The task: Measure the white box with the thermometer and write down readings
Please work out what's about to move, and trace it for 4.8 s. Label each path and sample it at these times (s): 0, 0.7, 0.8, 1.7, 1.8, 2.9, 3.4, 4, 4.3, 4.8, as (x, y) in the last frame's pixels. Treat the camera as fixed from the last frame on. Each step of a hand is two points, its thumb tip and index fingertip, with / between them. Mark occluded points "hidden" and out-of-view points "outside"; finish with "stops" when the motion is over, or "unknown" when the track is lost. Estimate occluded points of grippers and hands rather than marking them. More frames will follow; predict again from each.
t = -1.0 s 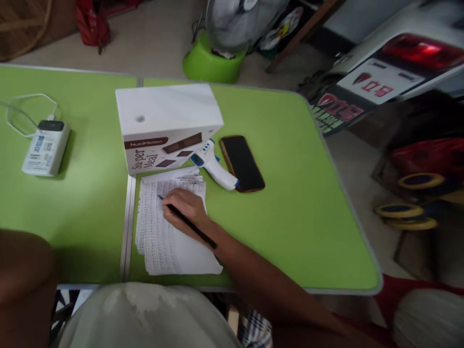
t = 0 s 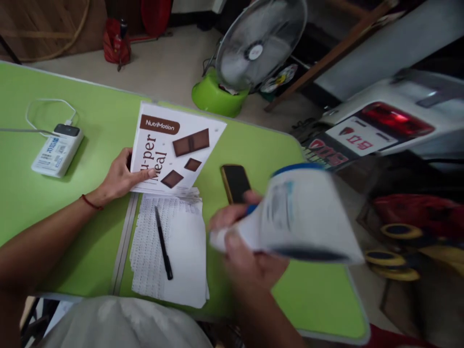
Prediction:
white NutriMotion box: (174, 148) (174, 148) (173, 149) (177, 147) (177, 143) (187, 144) stops
white and blue infrared thermometer: (283, 217) (182, 202) (181, 202) (178, 202) (182, 206) (205, 206) stops
black pen: (163, 243) (163, 243) (163, 243) (163, 243) (163, 243) (177, 232) (202, 234) stops
left hand: (156, 174)/(142, 155) (155, 175)/(147, 160) (155, 175)/(146, 160) (154, 181)/(146, 154) (154, 180)/(146, 151) (156, 205)/(150, 151) stops
right hand: (219, 223)/(227, 193) (164, 219)/(168, 217) (163, 219)/(168, 218) (170, 220)/(171, 214) (179, 219)/(179, 206) (168, 228)/(171, 209) (172, 221)/(167, 219) stops

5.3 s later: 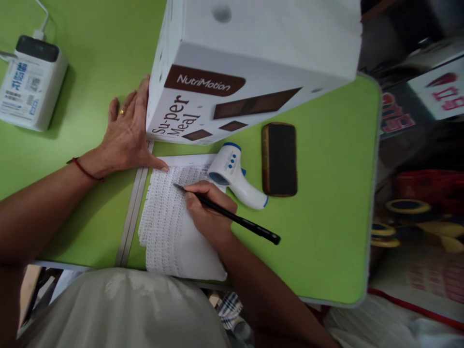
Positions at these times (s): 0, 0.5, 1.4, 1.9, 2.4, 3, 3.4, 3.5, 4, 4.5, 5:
black pen: (226, 213) (221, 215) (226, 216) (226, 215) (229, 216) (222, 216) (222, 216) (223, 216) (223, 218) (225, 218) (222, 227)

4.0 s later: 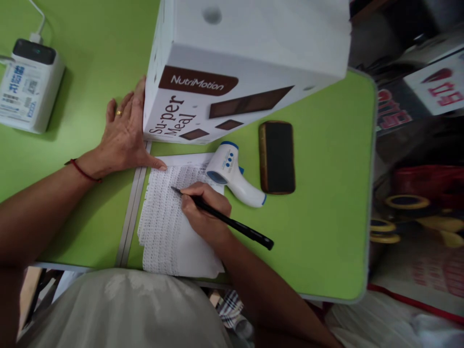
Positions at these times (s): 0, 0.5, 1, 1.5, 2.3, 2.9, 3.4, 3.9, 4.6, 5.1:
white NutriMotion box: (236, 67) (236, 67) (236, 67) (215, 52) (208, 86) (209, 83) (210, 82) (208, 83) (224, 67) (237, 78)
white and blue infrared thermometer: (233, 174) (233, 174) (233, 174) (224, 164) (202, 177) (199, 179) (201, 178) (199, 178) (225, 170) (232, 175)
black pen: (221, 217) (223, 217) (220, 225) (189, 229) (189, 229) (189, 229) (189, 229) (189, 229) (189, 229) (192, 202)
left hand: (164, 172)/(157, 87) (165, 174)/(156, 87) (167, 170)/(157, 83) (166, 125)/(151, 91) (170, 124)/(164, 106) (173, 123)/(167, 105) (173, 124)/(168, 103) (172, 127)/(159, 101) (170, 145)/(151, 96) (164, 166)/(151, 92)
right hand: (186, 195)/(181, 199) (186, 195)/(182, 199) (187, 196)/(180, 196) (216, 179)/(223, 154) (182, 189)/(178, 186) (181, 189)/(177, 191) (183, 190)/(177, 190) (181, 191)/(180, 185) (220, 185)/(219, 162) (189, 199)/(181, 179)

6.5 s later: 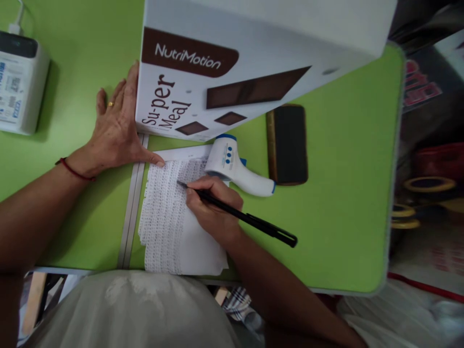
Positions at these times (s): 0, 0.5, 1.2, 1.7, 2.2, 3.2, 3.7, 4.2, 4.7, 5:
black pen: (236, 212) (238, 212) (244, 211) (242, 211) (243, 212) (239, 212) (239, 213) (244, 214) (248, 216) (240, 214)
left hand: (169, 170)/(146, 73) (165, 171)/(147, 70) (166, 168)/(148, 69) (171, 169)/(145, 76) (168, 169)/(148, 76) (168, 169)/(140, 81) (168, 169)/(146, 77) stops
right hand: (188, 189)/(186, 191) (191, 190)/(190, 191) (195, 188)/(193, 190) (195, 187)/(193, 190) (194, 190)/(195, 193) (191, 190)/(190, 195) (190, 191)/(189, 194) (194, 191)/(194, 194) (196, 192)/(196, 197) (190, 192)/(188, 196)

